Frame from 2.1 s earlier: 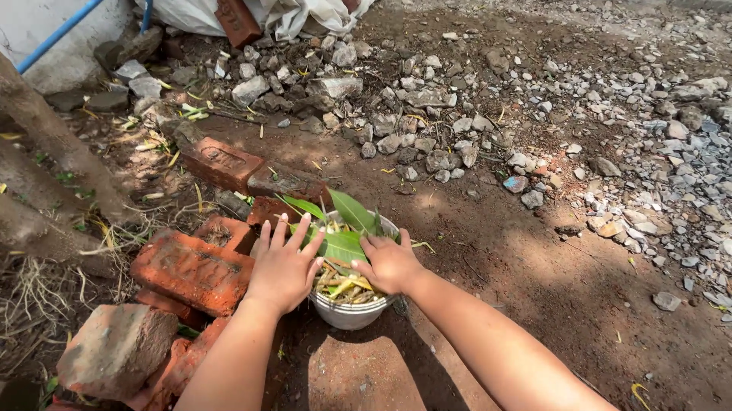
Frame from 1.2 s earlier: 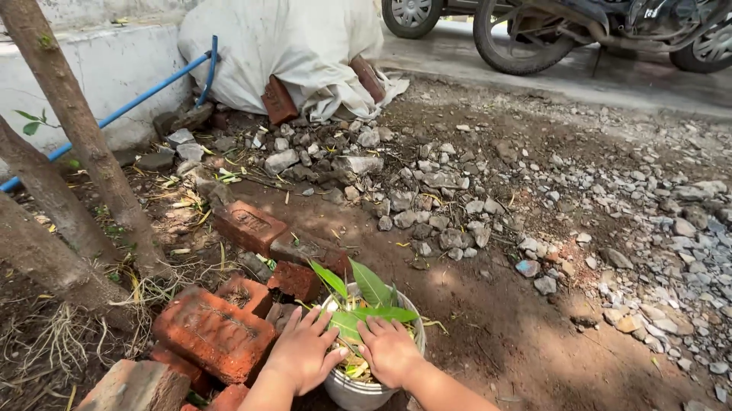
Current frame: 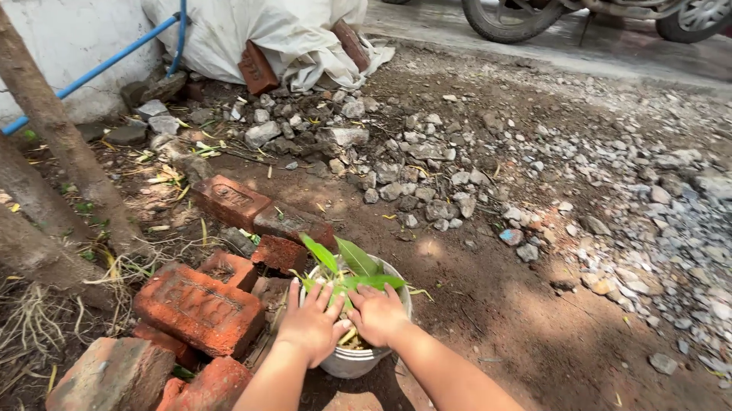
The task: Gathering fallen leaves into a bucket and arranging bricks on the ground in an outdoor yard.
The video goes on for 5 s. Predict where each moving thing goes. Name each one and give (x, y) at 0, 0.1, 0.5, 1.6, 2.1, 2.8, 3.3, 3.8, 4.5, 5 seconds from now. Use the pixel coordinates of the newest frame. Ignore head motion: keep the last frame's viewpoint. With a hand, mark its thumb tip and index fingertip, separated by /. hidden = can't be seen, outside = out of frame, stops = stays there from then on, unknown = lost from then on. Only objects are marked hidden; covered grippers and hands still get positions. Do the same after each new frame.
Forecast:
thin yellow-green leaf scrap: (421, 292) (421, 292) (421, 292) (410, 280) (429, 263) hidden hidden hidden hidden hidden
left hand: (347, 323)/(340, 294) (346, 317)/(342, 285) (356, 299)/(350, 268) (357, 296)/(352, 266) (353, 298)/(349, 268) (259, 304)/(252, 275) (233, 313)/(226, 283) stops
right hand: (352, 313)/(352, 291) (363, 295)/(362, 278) (444, 289)/(431, 264) (402, 296)/(404, 287) (435, 283)/(429, 271) (368, 286)/(355, 258) (288, 355)/(294, 352) (287, 351)/(287, 349) (289, 355)/(284, 350) (275, 357)/(265, 345)

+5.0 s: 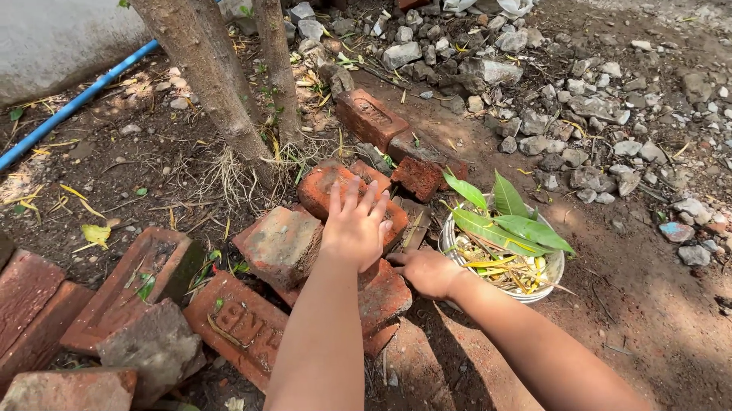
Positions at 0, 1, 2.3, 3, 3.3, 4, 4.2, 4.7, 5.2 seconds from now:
left hand: (388, 222)/(383, 192) (385, 221)/(381, 192) (374, 215)/(369, 184) (328, 189)/(319, 160) (265, 217)/(253, 185) (280, 229)/(272, 202) (281, 228)/(274, 199) (287, 217)/(277, 188) (394, 207)/(387, 175)
right hand: (402, 274)/(391, 260) (405, 269)/(398, 262) (418, 213)/(417, 221) (298, 308)/(284, 287) (244, 366)/(221, 324) (242, 390)/(241, 356) (238, 377)/(244, 366) (255, 339)/(261, 317) (525, 222)/(515, 211)

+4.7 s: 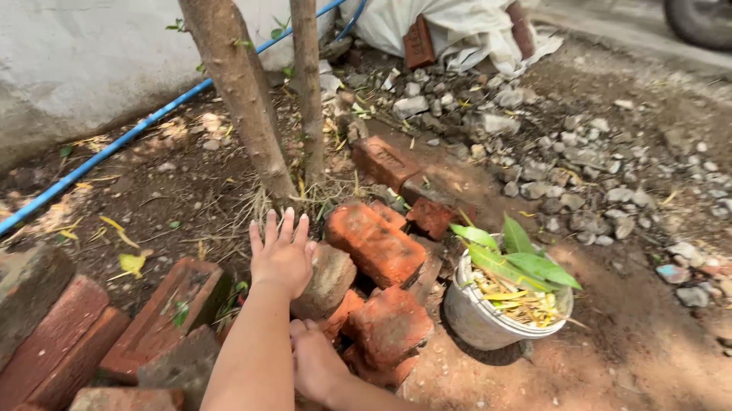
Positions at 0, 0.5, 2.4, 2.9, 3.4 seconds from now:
white plastic bucket: (506, 299) (506, 299) (528, 272) (588, 264) (629, 226)
bunch of long green leaves: (514, 257) (514, 257) (557, 238) (615, 225) (644, 184)
left hand: (311, 243)/(302, 216) (409, 235)/(401, 207) unknown
right hand: (277, 357)/(283, 337) (527, 251)/(518, 242) (566, 289)/(562, 291) (640, 279)/(630, 286) (687, 237)/(683, 247)

